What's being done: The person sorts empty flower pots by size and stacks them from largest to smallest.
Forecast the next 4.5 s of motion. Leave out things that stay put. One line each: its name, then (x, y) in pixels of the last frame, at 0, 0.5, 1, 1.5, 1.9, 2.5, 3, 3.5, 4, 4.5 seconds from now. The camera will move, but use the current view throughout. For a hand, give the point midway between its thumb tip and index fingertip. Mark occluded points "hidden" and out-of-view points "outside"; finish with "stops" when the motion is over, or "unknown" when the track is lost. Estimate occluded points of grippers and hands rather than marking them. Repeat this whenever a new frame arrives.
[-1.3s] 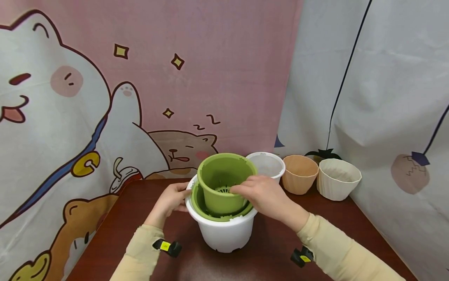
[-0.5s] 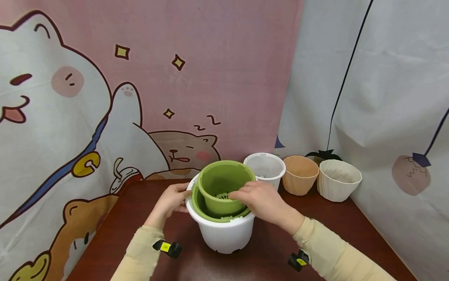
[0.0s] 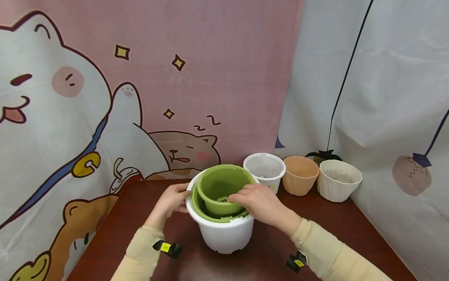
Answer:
right hand: (239, 201) (239, 202) (238, 203) (234, 207) (233, 211) (234, 211) (240, 204) (246, 199) (255, 195) (265, 191)

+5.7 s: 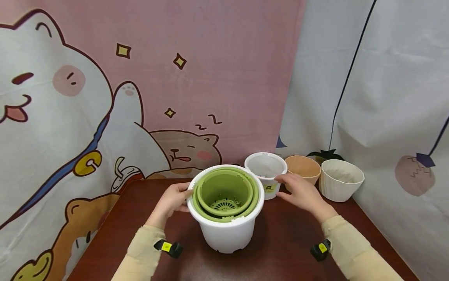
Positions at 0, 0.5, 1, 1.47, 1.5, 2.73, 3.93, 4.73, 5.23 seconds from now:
small white flower pot with green label: (266, 174) (266, 174) (266, 174) (266, 174) (266, 174) (266, 174) (268, 178) (271, 183) (275, 180)
right hand: (281, 187) (282, 181) (279, 176) (276, 174) (276, 174) (270, 180) (273, 184) (279, 186) (283, 183)

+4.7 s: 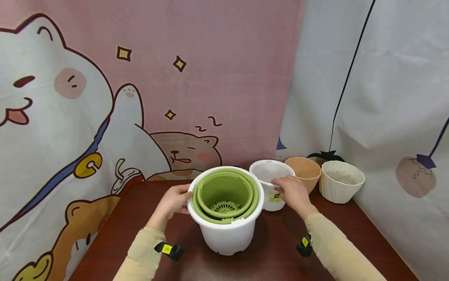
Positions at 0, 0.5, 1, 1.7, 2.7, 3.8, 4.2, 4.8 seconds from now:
small white flower pot with green label: (271, 184) (274, 181) (279, 178) (283, 171) (284, 161) (276, 149) (264, 150) (249, 153)
right hand: (279, 187) (283, 185) (288, 181) (295, 176) (296, 167) (293, 157) (284, 158) (272, 161)

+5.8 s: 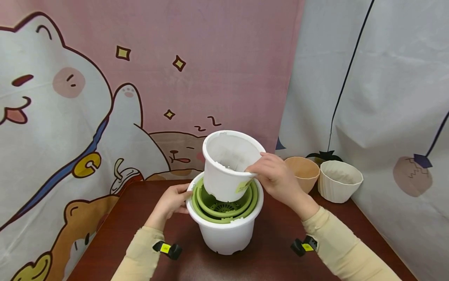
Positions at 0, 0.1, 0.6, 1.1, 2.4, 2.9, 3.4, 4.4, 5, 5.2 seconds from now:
small white flower pot with green label: (232, 165) (231, 167) (228, 173) (226, 178) (223, 182) (223, 185) (222, 185) (222, 188) stops
right hand: (254, 174) (254, 175) (252, 180) (247, 187) (244, 194) (243, 197) (244, 196) (244, 199) (243, 203) (244, 204)

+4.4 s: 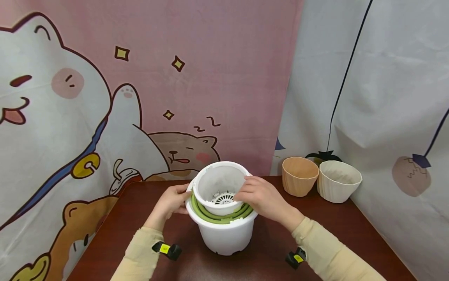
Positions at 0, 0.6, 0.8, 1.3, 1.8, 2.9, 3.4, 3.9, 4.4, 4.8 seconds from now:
right hand: (243, 199) (243, 203) (243, 205) (244, 205) (247, 204) (272, 192) (278, 194) (288, 197) (298, 194) (301, 187)

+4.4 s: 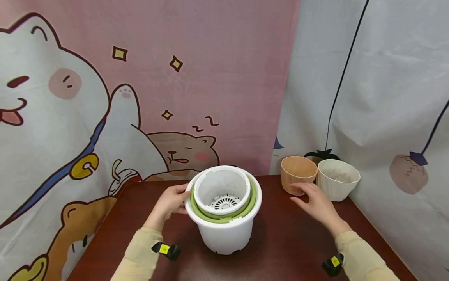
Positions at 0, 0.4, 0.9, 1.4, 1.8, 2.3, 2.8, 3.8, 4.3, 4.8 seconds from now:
orange ribbed flower pot: (299, 174) (299, 174) (299, 174) (299, 174) (299, 174) (299, 174) (298, 175) (299, 179) (301, 182) (299, 183)
right hand: (297, 193) (300, 186) (301, 179) (299, 176) (297, 177) (297, 178) (298, 181) (304, 183) (306, 186) (306, 187)

